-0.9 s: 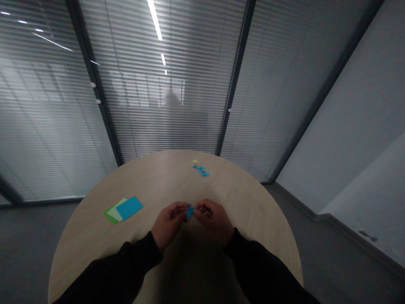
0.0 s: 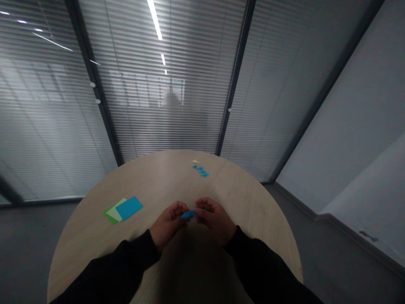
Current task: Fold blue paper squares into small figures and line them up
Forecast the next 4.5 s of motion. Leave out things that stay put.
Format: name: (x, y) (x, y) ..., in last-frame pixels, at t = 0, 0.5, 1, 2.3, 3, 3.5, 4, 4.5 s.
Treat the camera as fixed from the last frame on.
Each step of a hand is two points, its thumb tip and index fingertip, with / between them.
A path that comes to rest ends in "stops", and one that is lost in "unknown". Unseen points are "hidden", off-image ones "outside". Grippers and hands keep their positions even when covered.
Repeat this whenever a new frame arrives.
folded blue paper star: (188, 215) (192, 210) (191, 213) (203, 186) (212, 178) stops
left hand: (192, 216)/(187, 212) (189, 209)/(187, 214) (191, 209)/(189, 217) (186, 208)/(188, 205) (188, 214)/(189, 212) (189, 215)/(190, 214) (188, 214)/(189, 214) (180, 209)/(186, 205)
right hand: (195, 210)/(198, 205) (195, 206)/(198, 204) (193, 210)/(197, 207) (205, 187)/(208, 187) (214, 174)/(215, 173) (212, 177)/(215, 179) (213, 179)/(214, 178) (194, 196)/(194, 194)

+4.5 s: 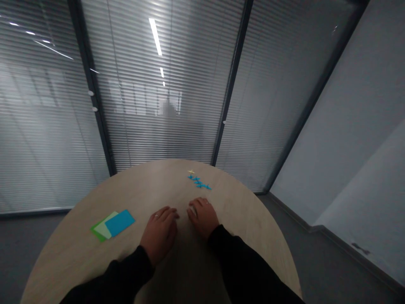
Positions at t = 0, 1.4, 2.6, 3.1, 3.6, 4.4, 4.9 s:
blue paper square: (120, 222) (120, 222) hidden (126, 220) (183, 215) (180, 219) (181, 223)
left hand: (174, 223)/(180, 219) (175, 231)/(178, 220) unknown
right hand: (189, 208)/(188, 205) (180, 237)/(184, 218) (181, 238)/(184, 219) unknown

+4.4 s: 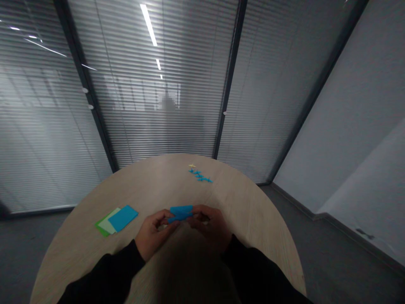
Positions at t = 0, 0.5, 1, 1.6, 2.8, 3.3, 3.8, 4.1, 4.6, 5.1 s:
blue paper square: (181, 213) (183, 217) (183, 216) (182, 217) (185, 220) (182, 229) (182, 231) (180, 231) (182, 229) (183, 225)
left hand: (178, 221)/(176, 221) (180, 222)/(181, 211) (179, 220)/(180, 212) (180, 220)/(180, 213) (181, 223)/(181, 217) (189, 234)/(186, 234) (189, 239)/(186, 250) (186, 239)/(186, 246) (187, 233)/(187, 244) (188, 231)/(186, 241)
right hand: (187, 220)/(188, 216) (188, 218)/(191, 209) (188, 215)/(190, 219) (189, 214)/(191, 219) (189, 215)/(193, 218) (185, 229)/(187, 230) (185, 230)/(187, 233) (184, 229)/(186, 231) (187, 225)/(189, 227) (186, 226)/(189, 229)

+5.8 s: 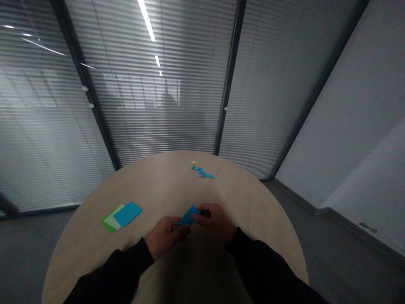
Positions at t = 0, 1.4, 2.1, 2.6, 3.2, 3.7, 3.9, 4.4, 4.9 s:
left hand: (190, 224)/(188, 236) (192, 222)/(188, 233) (191, 222)/(186, 233) (186, 210)/(186, 225) (186, 217)/(189, 221) (187, 215)/(182, 215) (184, 210)/(180, 208) (176, 211)/(181, 199) (184, 219)/(184, 219)
right hand: (191, 216)/(195, 221) (202, 199)/(203, 208) (193, 215)/(193, 206) (194, 215)/(194, 210) (193, 217)/(190, 208) (194, 224)/(187, 218) (195, 220)/(190, 220) (198, 220)/(191, 215) (192, 219)/(193, 216)

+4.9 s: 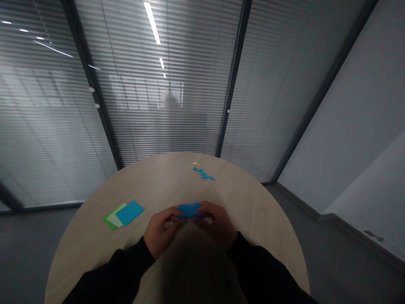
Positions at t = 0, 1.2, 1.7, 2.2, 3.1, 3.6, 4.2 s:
blue paper square: (189, 210) (188, 214) (188, 215) (188, 221) (188, 221) stops
left hand: (184, 220)/(185, 220) (185, 216)/(185, 209) (185, 215)/(185, 211) (186, 217)/(187, 219) (187, 218)/(187, 218) (186, 217)/(189, 214) (186, 217)/(189, 211)
right hand: (192, 220)/(193, 217) (194, 210)/(193, 211) (194, 210)/(194, 213) (191, 217)/(191, 216) (192, 214)/(192, 218) stops

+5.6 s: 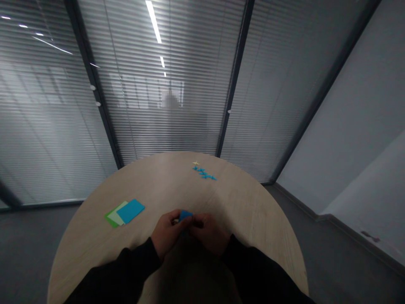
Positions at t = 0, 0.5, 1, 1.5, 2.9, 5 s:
blue paper square: (185, 217) (178, 232) (181, 226) (179, 217) (189, 211) (186, 214)
left hand: (192, 218)/(192, 222) (184, 206)/(185, 209) (191, 214)/(191, 219) (183, 205)/(183, 207) (184, 207)/(186, 210) (184, 210)/(184, 220)
right hand: (185, 227)/(181, 231) (179, 238)/(184, 242) (183, 226)/(181, 230) (181, 222)/(183, 231) (193, 212)/(193, 218) (194, 214)/(200, 215)

